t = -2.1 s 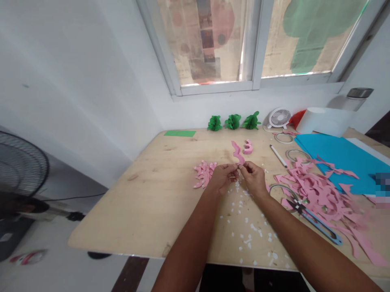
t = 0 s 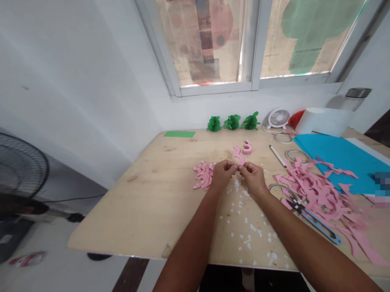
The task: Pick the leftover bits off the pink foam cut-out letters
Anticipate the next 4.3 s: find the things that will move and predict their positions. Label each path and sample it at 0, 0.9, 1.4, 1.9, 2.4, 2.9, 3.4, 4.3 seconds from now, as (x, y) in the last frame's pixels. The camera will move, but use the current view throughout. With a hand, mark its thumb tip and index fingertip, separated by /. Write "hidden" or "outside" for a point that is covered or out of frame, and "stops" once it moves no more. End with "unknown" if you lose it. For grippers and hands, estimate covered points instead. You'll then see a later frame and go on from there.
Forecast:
wavy pink foam cut-out: (239, 155) (239, 154) (241, 155) (241, 155) (238, 155) (237, 154) (232, 160) (231, 160)
curved pink foam cut-out: hidden hidden hidden (214, 171) (219, 172) (222, 167) (224, 163) (224, 160)
left hand: (238, 167)/(236, 169) (220, 156)/(221, 157) (213, 167)/(210, 171) (212, 175)/(212, 177) (220, 167)/(218, 167) (221, 162)/(218, 161) (226, 161)/(222, 161) (220, 161)/(218, 166)

